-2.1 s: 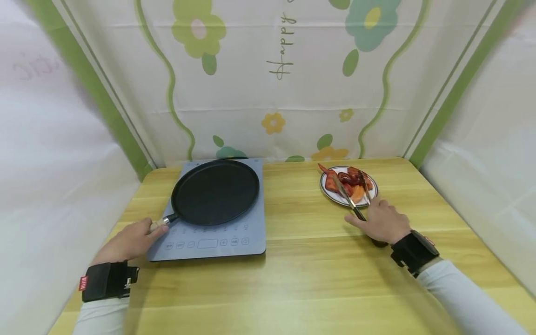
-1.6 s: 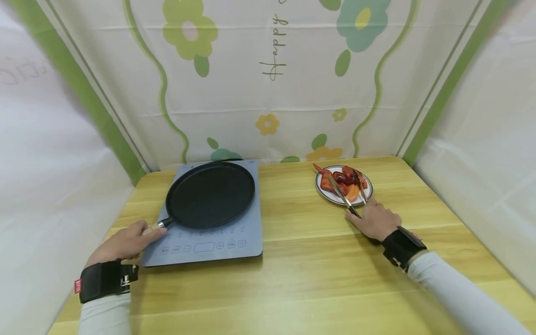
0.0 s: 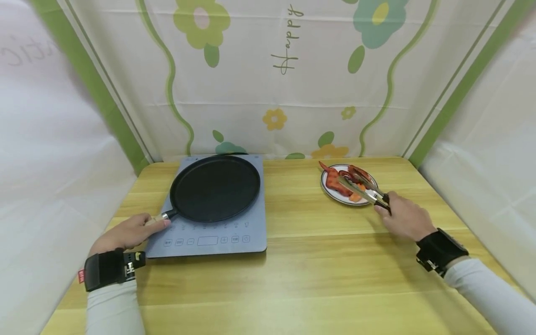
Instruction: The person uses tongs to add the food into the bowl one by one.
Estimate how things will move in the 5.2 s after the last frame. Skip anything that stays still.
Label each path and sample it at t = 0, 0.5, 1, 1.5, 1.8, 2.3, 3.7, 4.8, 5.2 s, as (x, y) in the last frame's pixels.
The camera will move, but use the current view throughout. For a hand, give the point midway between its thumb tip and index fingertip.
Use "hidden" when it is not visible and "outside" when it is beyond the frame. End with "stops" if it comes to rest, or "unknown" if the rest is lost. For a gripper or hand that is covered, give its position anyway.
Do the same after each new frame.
metal tongs with black grips: (372, 195) (386, 187) (389, 185) (383, 185) (383, 183) (382, 179) (367, 179) (370, 185) (371, 184)
right hand: (385, 208) (397, 197) (400, 193) (396, 192) (396, 190) (393, 185) (382, 184) (383, 191) (384, 191)

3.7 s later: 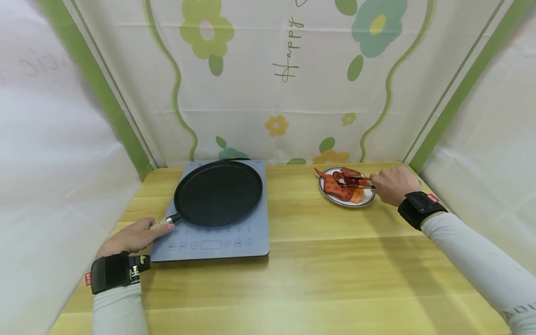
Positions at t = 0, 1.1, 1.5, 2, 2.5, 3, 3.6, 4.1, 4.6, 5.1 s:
metal tongs with black grips: (367, 182) (370, 188) (370, 188) (369, 185) (369, 183) (364, 182) (348, 180) (336, 178) (323, 176) (309, 177)
dark red octopus tentacle: (343, 180) (349, 182) (349, 181) (347, 179) (347, 176) (342, 175) (326, 173) (312, 173) (300, 172) (285, 172)
right hand: (382, 188) (383, 195) (384, 194) (382, 192) (380, 191) (375, 189) (361, 185) (348, 185) (335, 180) (320, 183)

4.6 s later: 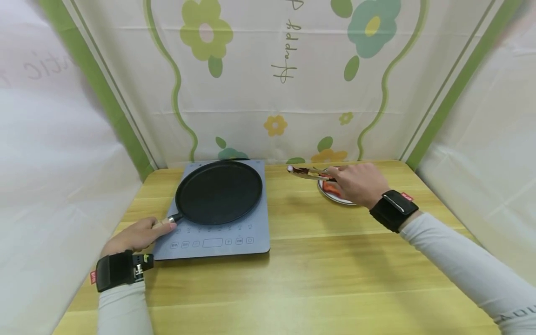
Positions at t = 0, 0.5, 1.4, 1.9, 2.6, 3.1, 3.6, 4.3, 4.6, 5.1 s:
metal tongs with black grips: (321, 174) (308, 176) (284, 179) (273, 183) (269, 184) (268, 187) (270, 189) (286, 195) (298, 197) (312, 201)
dark red octopus tentacle: (298, 170) (284, 171) (261, 176) (251, 181) (250, 183) (245, 187) stops
right hand: (333, 178) (318, 182) (294, 185) (282, 187) (279, 188) (277, 192) (278, 193) (295, 203) (307, 208) (321, 213)

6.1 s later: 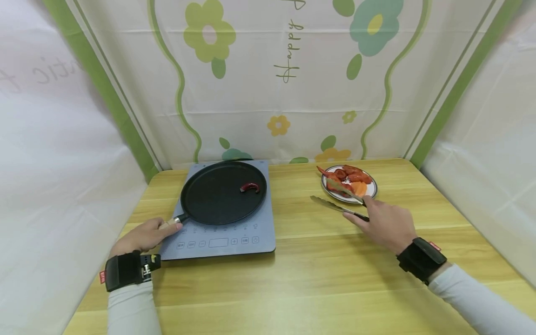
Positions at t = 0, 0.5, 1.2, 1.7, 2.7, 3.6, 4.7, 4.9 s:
metal tongs with black grips: (348, 202) (362, 200) (367, 197) (361, 195) (356, 193) stops
whole chicken wing with pointed tip: (334, 182) (334, 182) (334, 182) (334, 182) (337, 180) (337, 174) (337, 170) (335, 169)
right hand: (359, 215) (373, 213) (378, 207) (372, 204) stops

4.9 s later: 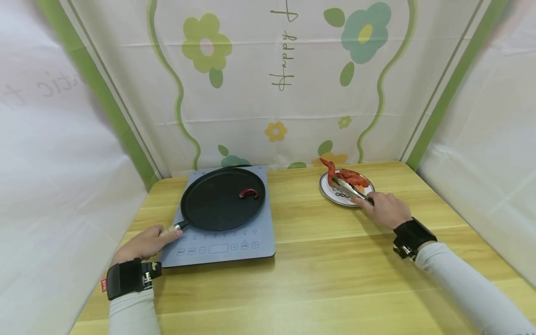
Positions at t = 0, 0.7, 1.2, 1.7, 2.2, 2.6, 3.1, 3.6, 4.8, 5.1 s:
metal tongs with black grips: (355, 193) (350, 192) (347, 193) (339, 194) (330, 194) (322, 195) (311, 199) (298, 202) (267, 204) (258, 206)
whole chicken wing with pointed tip: (331, 172) (328, 171) (323, 171) (316, 172) (306, 172) (296, 174) (283, 177) (269, 181) (235, 188) (227, 191)
right hand: (366, 207) (360, 207) (353, 204) (347, 207) (339, 208) (331, 210) (319, 213) (308, 216) (275, 217) (266, 218)

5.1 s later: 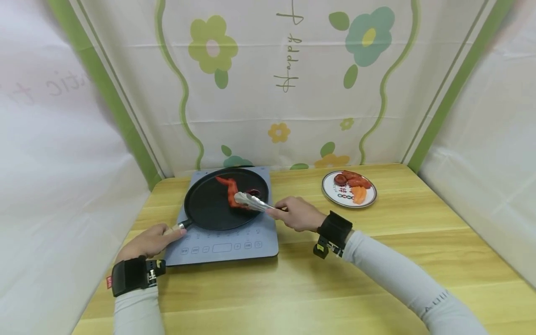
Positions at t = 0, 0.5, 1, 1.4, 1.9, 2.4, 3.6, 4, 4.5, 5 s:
metal tongs with black grips: (262, 206) (260, 205) (260, 202) (262, 204) (258, 203) (260, 202) (297, 212) (313, 211) (331, 210) (350, 209)
right hand: (271, 218) (268, 217) (270, 215) (272, 215) (268, 214) (269, 210) (306, 222) (322, 222) (342, 226) (360, 220)

